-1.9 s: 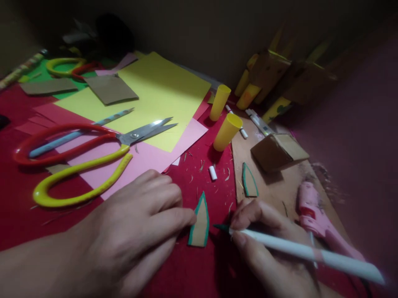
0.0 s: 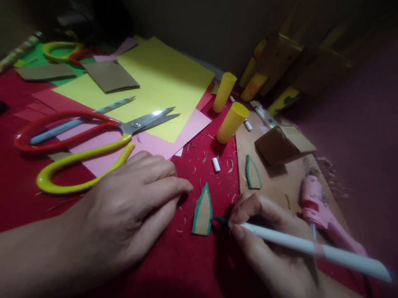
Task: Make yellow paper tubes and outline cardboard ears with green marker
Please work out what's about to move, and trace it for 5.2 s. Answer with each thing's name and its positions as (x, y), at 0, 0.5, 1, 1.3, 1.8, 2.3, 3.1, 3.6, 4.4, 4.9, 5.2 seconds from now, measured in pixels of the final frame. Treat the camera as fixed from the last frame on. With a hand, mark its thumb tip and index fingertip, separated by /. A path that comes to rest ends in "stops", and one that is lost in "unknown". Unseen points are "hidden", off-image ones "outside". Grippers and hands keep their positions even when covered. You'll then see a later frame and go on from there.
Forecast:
white marker with green tip: (305, 246) (290, 237) (283, 233) (287, 236) (296, 240) (215, 252) (256, 227) (258, 227) (259, 237) (254, 236) (260, 231)
left hand: (177, 194)/(196, 196) (185, 215)/(202, 221) (185, 220)/(209, 217) (184, 221)/(205, 217) (188, 220)/(208, 218) unknown
right hand: (235, 223)/(235, 234) (230, 205)/(231, 214) (226, 203)/(227, 212) (228, 206)/(227, 215) (236, 212)/(235, 226) (221, 252)/(223, 280) (229, 213)/(230, 191) (225, 216)/(227, 195) (224, 229)/(228, 201) (225, 225)/(229, 203) (227, 223)/(234, 200)

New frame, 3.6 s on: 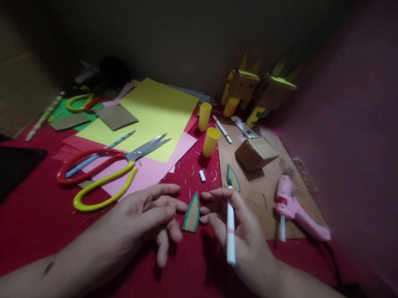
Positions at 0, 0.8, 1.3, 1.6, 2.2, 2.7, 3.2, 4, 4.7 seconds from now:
green-outlined cardboard ear: (192, 214) (192, 216) (191, 215) (192, 219) (192, 230) (192, 238) stops
white marker with green tip: (231, 222) (230, 228) (227, 229) (231, 224) (228, 230) (230, 234) (298, 218) (277, 205) (273, 208)
small white marker cap: (202, 175) (202, 175) (202, 175) (202, 175) (202, 175) (202, 175) (205, 179) (210, 186) (213, 192)
left hand: (183, 205)/(183, 194) (188, 207)/(191, 205) (182, 208)/(187, 203) (185, 216)/(192, 214) (200, 225)/(189, 230) (197, 208)/(192, 207) (200, 179)/(201, 186) (216, 189)/(209, 191) (217, 194)/(212, 198)
right hand: (207, 216)/(208, 200) (206, 226)/(207, 205) (207, 223)/(208, 206) (206, 220)/(213, 204) (205, 234)/(208, 213) (211, 226)/(211, 210) (269, 192)/(248, 184) (246, 193)/(243, 194) (242, 198)/(240, 199)

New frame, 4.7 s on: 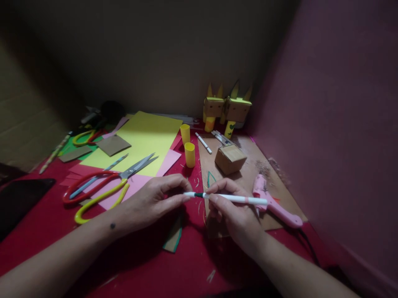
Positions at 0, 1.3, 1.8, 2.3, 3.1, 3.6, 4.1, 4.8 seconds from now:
white marker with green tip: (233, 199) (226, 206) (226, 207) (225, 207) (185, 183) (182, 178) stops
small white marker cap: (189, 195) (189, 199) (188, 201) (187, 202) (167, 171) (165, 167) (169, 171) (162, 173)
left hand: (191, 195)/(189, 200) (192, 200)/(189, 207) (190, 202)/(189, 207) (189, 200)/(188, 209) (164, 170)/(167, 175) (163, 167)/(171, 160) (168, 174)/(175, 171) (165, 165)/(164, 172)
right hand: (207, 193)/(209, 196) (200, 201)/(201, 203) (199, 201)/(198, 203) (199, 201)/(200, 205) (201, 200)/(200, 183) (198, 211)/(195, 217) (197, 214)/(205, 221) (202, 200)/(204, 207)

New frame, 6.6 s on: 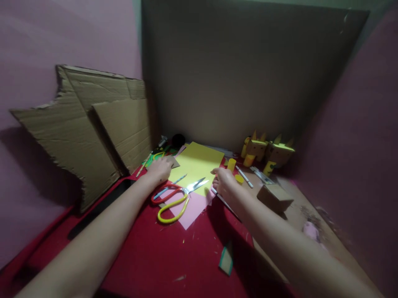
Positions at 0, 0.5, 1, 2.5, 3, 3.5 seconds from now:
large red and yellow scissors: (180, 195) (181, 195) (168, 193) hidden hidden (185, 190)
yellow paper strip: hidden hidden (207, 173) (241, 159) (275, 182) (273, 184)
square cardboard piece: (173, 163) (162, 162) stops
left hand: (176, 170)/(175, 163) (179, 194)/(179, 186) (166, 197)/(165, 189) unknown

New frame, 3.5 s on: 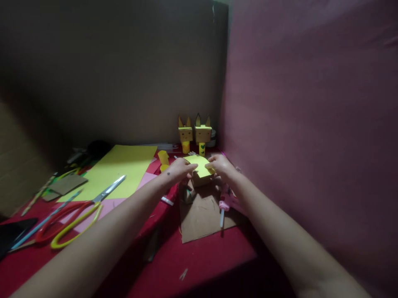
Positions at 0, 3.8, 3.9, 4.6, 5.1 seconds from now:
yellow paper strip: (199, 165) (198, 165) (198, 165) (205, 157) (200, 166)
right hand: (201, 162)/(204, 162) (200, 162)/(201, 161) (200, 161)/(201, 160) (207, 147)/(208, 148) (206, 152)/(208, 153)

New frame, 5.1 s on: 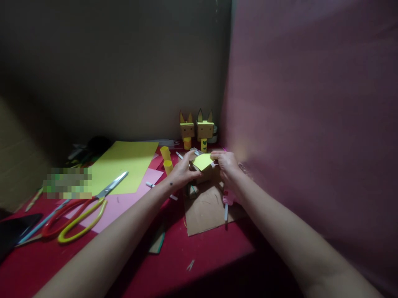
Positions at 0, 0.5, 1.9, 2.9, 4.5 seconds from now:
yellow paper strip: (203, 161) (213, 157) (176, 164) (174, 172) (171, 179)
small cardboard box: (203, 173) (204, 173) (168, 186) (165, 196) (169, 200)
left hand: (201, 162)/(200, 156) (201, 164)/(199, 157) (160, 186)/(158, 164) (157, 195)/(158, 171) (158, 197)/(159, 175)

